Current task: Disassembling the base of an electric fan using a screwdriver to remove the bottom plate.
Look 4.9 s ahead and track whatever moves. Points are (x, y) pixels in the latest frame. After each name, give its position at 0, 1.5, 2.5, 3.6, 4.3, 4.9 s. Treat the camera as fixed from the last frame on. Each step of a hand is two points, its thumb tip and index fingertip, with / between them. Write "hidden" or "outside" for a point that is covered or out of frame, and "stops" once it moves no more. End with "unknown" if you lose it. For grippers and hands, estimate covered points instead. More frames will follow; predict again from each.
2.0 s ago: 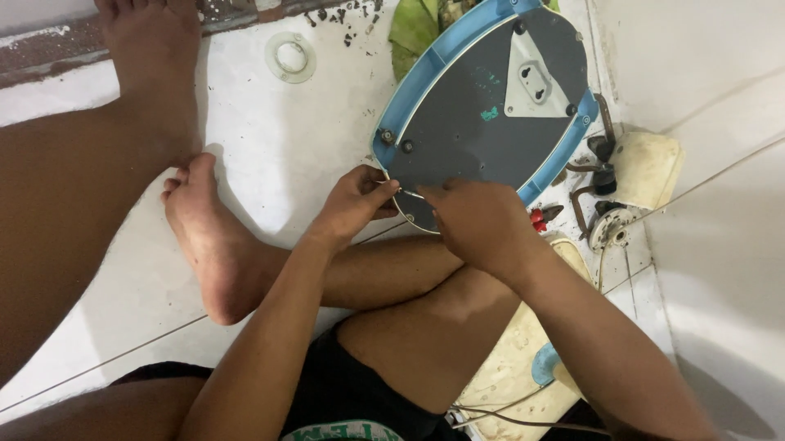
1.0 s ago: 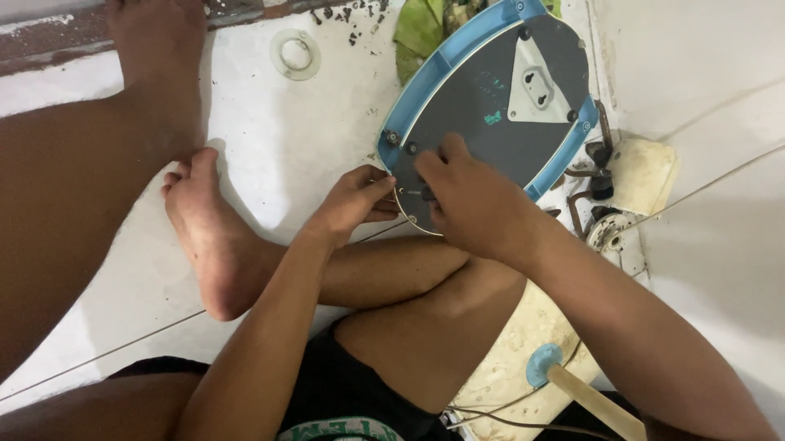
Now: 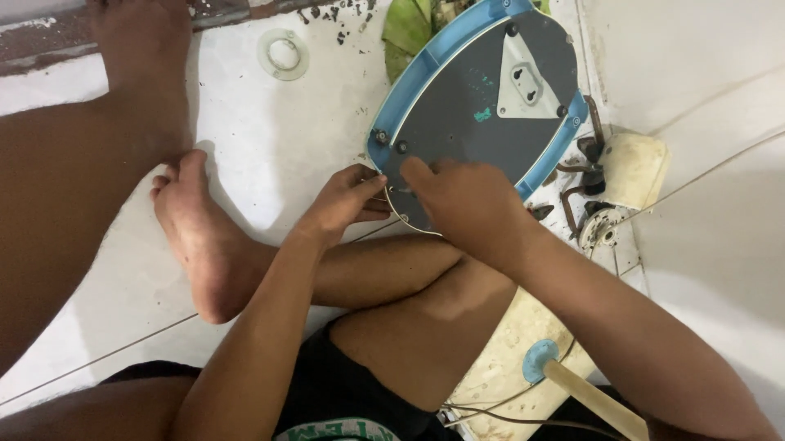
black-handled screwdriver: (417, 192) (423, 189) (564, 108) (561, 98) (464, 181) (468, 204)
left hand: (385, 176)/(382, 181) (385, 172)/(383, 176) (369, 171)/(366, 160) (359, 5)/(354, 3) (423, 197)/(426, 192) (426, 202)/(425, 195)
right hand: (428, 193)/(424, 177) (424, 198)/(440, 200) (569, 106)/(549, 99) (548, 93)/(532, 98) (442, 196)/(445, 188) (442, 210)/(445, 209)

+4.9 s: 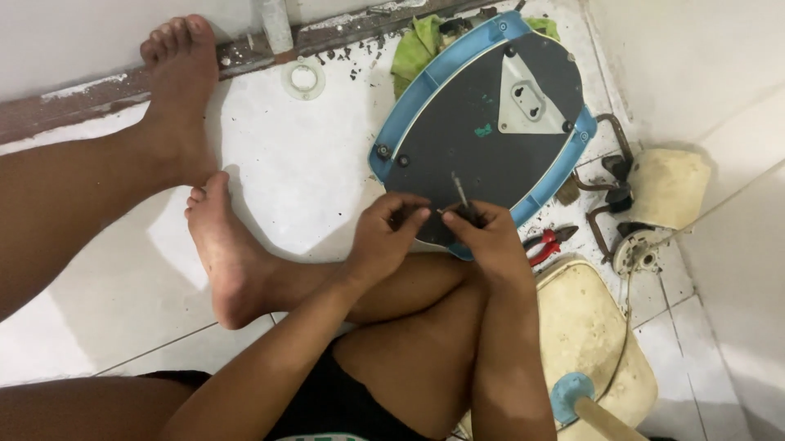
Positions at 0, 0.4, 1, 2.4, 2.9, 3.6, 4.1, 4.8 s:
black-handled screwdriver: (469, 211) (450, 231) (448, 231) (438, 239) (473, 249) (462, 251) (444, 242) (444, 240)
small metal screw: (440, 212) (417, 208) (410, 206) (405, 214) hidden hidden hidden hidden
left hand: (424, 209)/(424, 202) (387, 194)/(347, 163) (411, 213)/(405, 217) (422, 213)/(395, 196) (429, 223)/(406, 202) (433, 226)/(419, 220) (431, 224)/(421, 225) (444, 254)/(434, 246)
right hand: (442, 217)/(447, 217) (441, 243)/(443, 231) (437, 245)/(448, 243) (426, 247)/(445, 243) (469, 256)/(468, 231) (460, 256)/(460, 248) (452, 260)/(452, 255) (447, 262)/(456, 239)

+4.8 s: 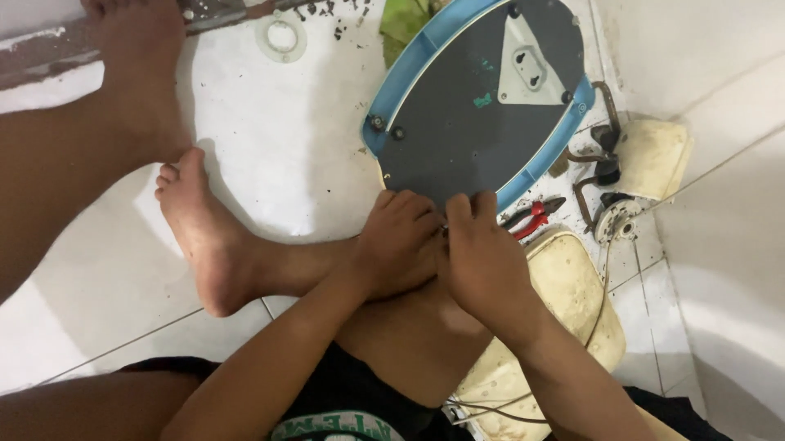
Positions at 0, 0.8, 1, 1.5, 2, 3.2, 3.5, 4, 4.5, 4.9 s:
left hand: (443, 242)/(433, 233) (431, 223)/(425, 226) (434, 225)/(433, 226) (427, 228)/(434, 222) stops
right hand: (447, 251)/(457, 228) (450, 260)/(446, 231) (451, 248)/(468, 242) (459, 261)/(458, 237) (460, 265)/(451, 243) (455, 244)/(453, 230) (457, 237)/(460, 230) (455, 230)/(469, 229) (439, 243)/(448, 233) (434, 239)/(448, 230)

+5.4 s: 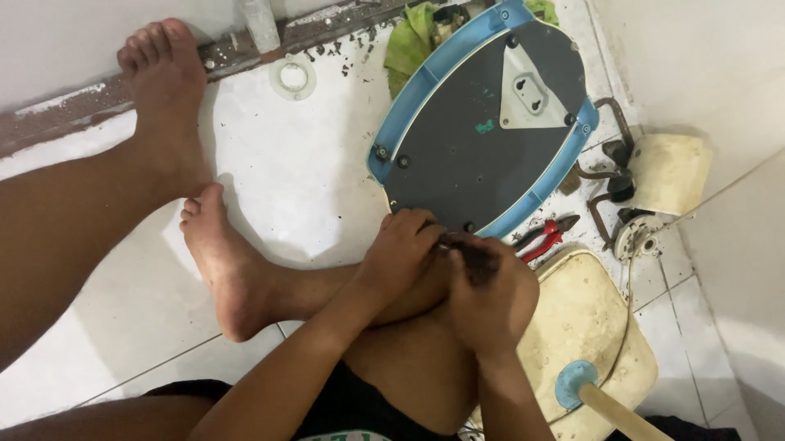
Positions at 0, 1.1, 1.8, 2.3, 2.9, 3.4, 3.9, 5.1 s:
black-handled screwdriver: (466, 251) (569, 145) (566, 136) (557, 117) (559, 117) (559, 116) (562, 114) (683, 57)
left hand: (436, 244)/(441, 231) (354, 41)/(360, 23) (388, 19)/(391, 11) (571, 45)/(578, 40) (583, 51)/(585, 51) (585, 54)/(589, 54) (582, 49)/(586, 44) (580, 62)/(588, 52)
right hand: (450, 249)/(481, 238) (587, 116)/(603, 98) (580, 111)/(595, 87) (538, 117)/(566, 90) (542, 117)/(570, 91) (544, 113)/(568, 88) (548, 112)/(568, 87) (676, 53)/(737, 60)

